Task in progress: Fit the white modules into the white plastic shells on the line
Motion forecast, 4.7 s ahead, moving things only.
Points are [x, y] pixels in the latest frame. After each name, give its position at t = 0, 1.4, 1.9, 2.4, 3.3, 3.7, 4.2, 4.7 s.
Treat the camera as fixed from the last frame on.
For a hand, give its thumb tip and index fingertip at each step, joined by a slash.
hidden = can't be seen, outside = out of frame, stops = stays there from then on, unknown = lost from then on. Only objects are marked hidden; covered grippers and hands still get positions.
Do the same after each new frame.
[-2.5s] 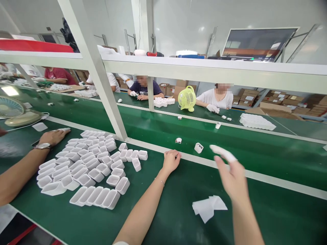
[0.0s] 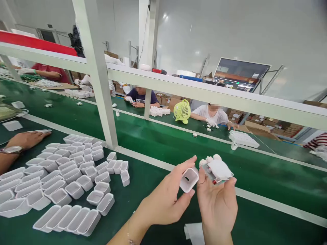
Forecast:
white plastic shell: [189, 179] [185, 190] [185, 192] [186, 195] [189, 182] [184, 187] [187, 190] [183, 195]
white module with circuit board: [217, 169] [200, 197] [198, 200] [195, 194] [190, 184] [189, 188] [192, 192] [188, 197]
left hand: [191, 192]/[196, 165] [186, 189]/[194, 174] [184, 190]/[194, 175] [184, 191]/[194, 179] [197, 195]/[198, 168] [193, 209]/[204, 178] [190, 212]/[204, 183] [190, 220]/[204, 182]
right hand: [232, 173]/[219, 160] [199, 216]/[217, 195] [190, 220]/[201, 199] unknown

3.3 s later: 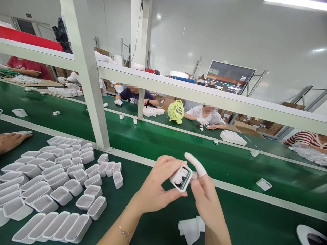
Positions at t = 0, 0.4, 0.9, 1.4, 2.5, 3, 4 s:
white plastic shell: [181, 178] [177, 183] [180, 186] [176, 191] [178, 191] [168, 148] [232, 178]
white module with circuit board: [182, 179] [181, 183] [183, 186] [179, 191] [181, 192] [169, 148] hidden
left hand: [189, 191]/[190, 165] [185, 202]/[195, 174] [182, 206]/[196, 178] [182, 213]/[195, 177] [186, 214]/[193, 178] [171, 154]/[170, 147] unknown
right hand: [189, 179]/[190, 154] [184, 189]/[179, 175] [184, 190]/[182, 177] [184, 194]/[179, 185] [191, 198]/[198, 173] [255, 192]/[278, 178] [194, 228]/[198, 208]

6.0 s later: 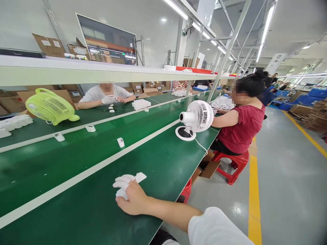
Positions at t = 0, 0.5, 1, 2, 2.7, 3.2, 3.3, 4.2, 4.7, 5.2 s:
right hand: [113, 199]/[111, 187] [95, 200]/[90, 190] [106, 189]/[101, 179] [107, 191]/[110, 182] [107, 192]/[111, 182] [107, 192]/[111, 183] [107, 191]/[110, 182] [108, 190]/[111, 183] [108, 178]/[117, 177] [70, 163]/[72, 158]

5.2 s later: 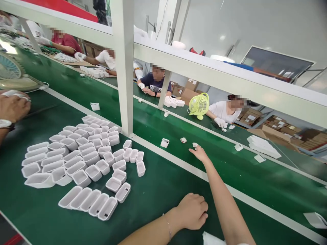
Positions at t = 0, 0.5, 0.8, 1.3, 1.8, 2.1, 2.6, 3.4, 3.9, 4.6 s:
white plastic shell: [141, 169] [141, 169] [141, 169] [141, 169] [141, 169] [141, 169] [141, 169] [140, 159] [179, 185] outside
white module with circuit board: [183, 140] [183, 140] [183, 140] [183, 140] [183, 140] [222, 181] [255, 225] outside hidden outside
left hand: [207, 218]/[203, 213] [207, 219]/[203, 213] [206, 217]/[203, 213] [206, 215]/[204, 214] [205, 214]/[205, 214] [205, 213]/[205, 214] [207, 214]/[207, 216] [149, 174]/[146, 157] [184, 188]/[181, 177] unknown
right hand: [190, 148]/[191, 146] [188, 147]/[188, 143] [194, 153]/[194, 149] [201, 157]/[202, 154] [215, 172]/[218, 170] [214, 173]/[219, 173] [224, 184]/[231, 184] [215, 209]/[223, 213] [235, 199]/[226, 184] unknown

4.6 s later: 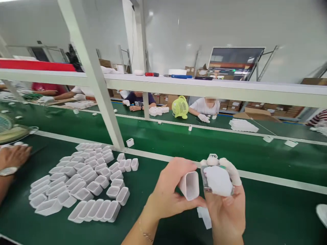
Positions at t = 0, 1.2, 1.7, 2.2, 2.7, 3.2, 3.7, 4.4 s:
white plastic shell: [190, 185] [181, 186] [182, 189] [187, 182] [185, 182] [188, 182] [187, 184] [185, 182]
white module with circuit board: [217, 180] [195, 189] [195, 192] [188, 182] [186, 180] [189, 182] [187, 185] [180, 184]
left hand: [215, 216]/[201, 169] [207, 210]/[191, 168] [207, 229]/[191, 175] [203, 223]/[195, 169] [182, 222]/[198, 175] [190, 220]/[198, 176] [198, 222]/[200, 175] [196, 223]/[195, 174]
right hand: [226, 192]/[224, 162] [198, 199]/[209, 175] [214, 228]/[200, 173] [200, 184]/[193, 150] [189, 230]/[180, 184] [224, 230]/[201, 179] [195, 213]/[188, 176] [210, 218]/[189, 180]

